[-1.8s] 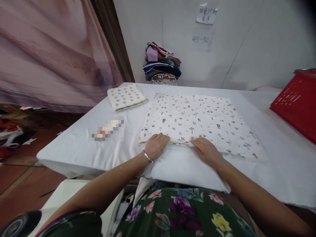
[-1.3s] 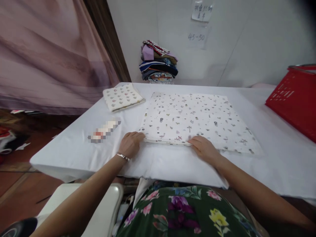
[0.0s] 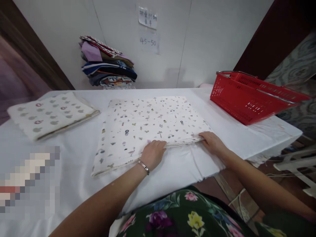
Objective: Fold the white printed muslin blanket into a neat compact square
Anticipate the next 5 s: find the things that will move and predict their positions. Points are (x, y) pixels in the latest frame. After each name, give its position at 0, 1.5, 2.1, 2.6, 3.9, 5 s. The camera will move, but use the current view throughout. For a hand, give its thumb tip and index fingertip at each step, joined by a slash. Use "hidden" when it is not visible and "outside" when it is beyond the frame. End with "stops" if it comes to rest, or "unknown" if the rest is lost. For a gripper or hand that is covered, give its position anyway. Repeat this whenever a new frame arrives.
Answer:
left hand: (164, 149)/(165, 144) (164, 146)/(164, 143) (164, 147)/(164, 144) (164, 147)/(164, 144) (165, 149)/(165, 147) (180, 145)/(180, 144)
right hand: (202, 139)/(199, 136) (186, 145)/(184, 145) (187, 146)/(186, 148) (185, 146)/(183, 146) (188, 147)/(185, 146) (197, 145)/(194, 141)

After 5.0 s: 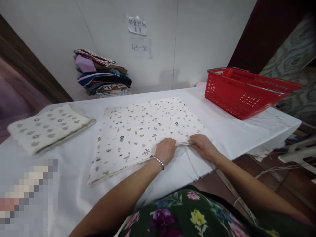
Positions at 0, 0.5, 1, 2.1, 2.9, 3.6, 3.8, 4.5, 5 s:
right hand: (192, 145)/(189, 141) (199, 141)/(195, 139) (200, 139)/(198, 140) (202, 143)/(196, 141) (200, 140)/(197, 141) (196, 141)/(195, 144) (200, 142)/(198, 143) (200, 145)/(198, 146) (204, 142)/(200, 140)

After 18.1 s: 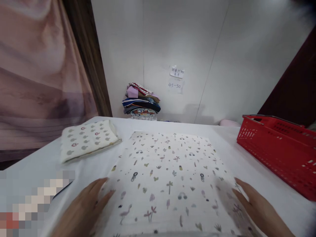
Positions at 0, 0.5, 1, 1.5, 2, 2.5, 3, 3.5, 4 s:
left hand: (109, 194)/(106, 179) (116, 181)/(126, 174) (126, 175)/(125, 163) (129, 172)/(125, 160) (133, 166)/(127, 158) (134, 161)/(128, 154) (126, 191)/(122, 174) (91, 225)/(96, 212) outside
right hand: (235, 193)/(234, 179) (215, 175)/(213, 165) (191, 139)/(194, 136) (196, 139)/(198, 139) unknown

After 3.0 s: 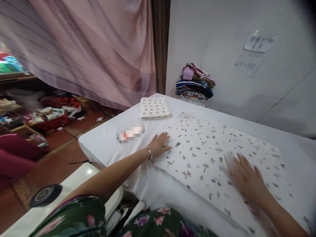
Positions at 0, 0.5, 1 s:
left hand: (171, 148)/(170, 137) (154, 154)/(155, 150) (140, 159)/(144, 157)
right hand: (232, 172)/(233, 159) (230, 196)/(227, 178) (207, 201)/(205, 189)

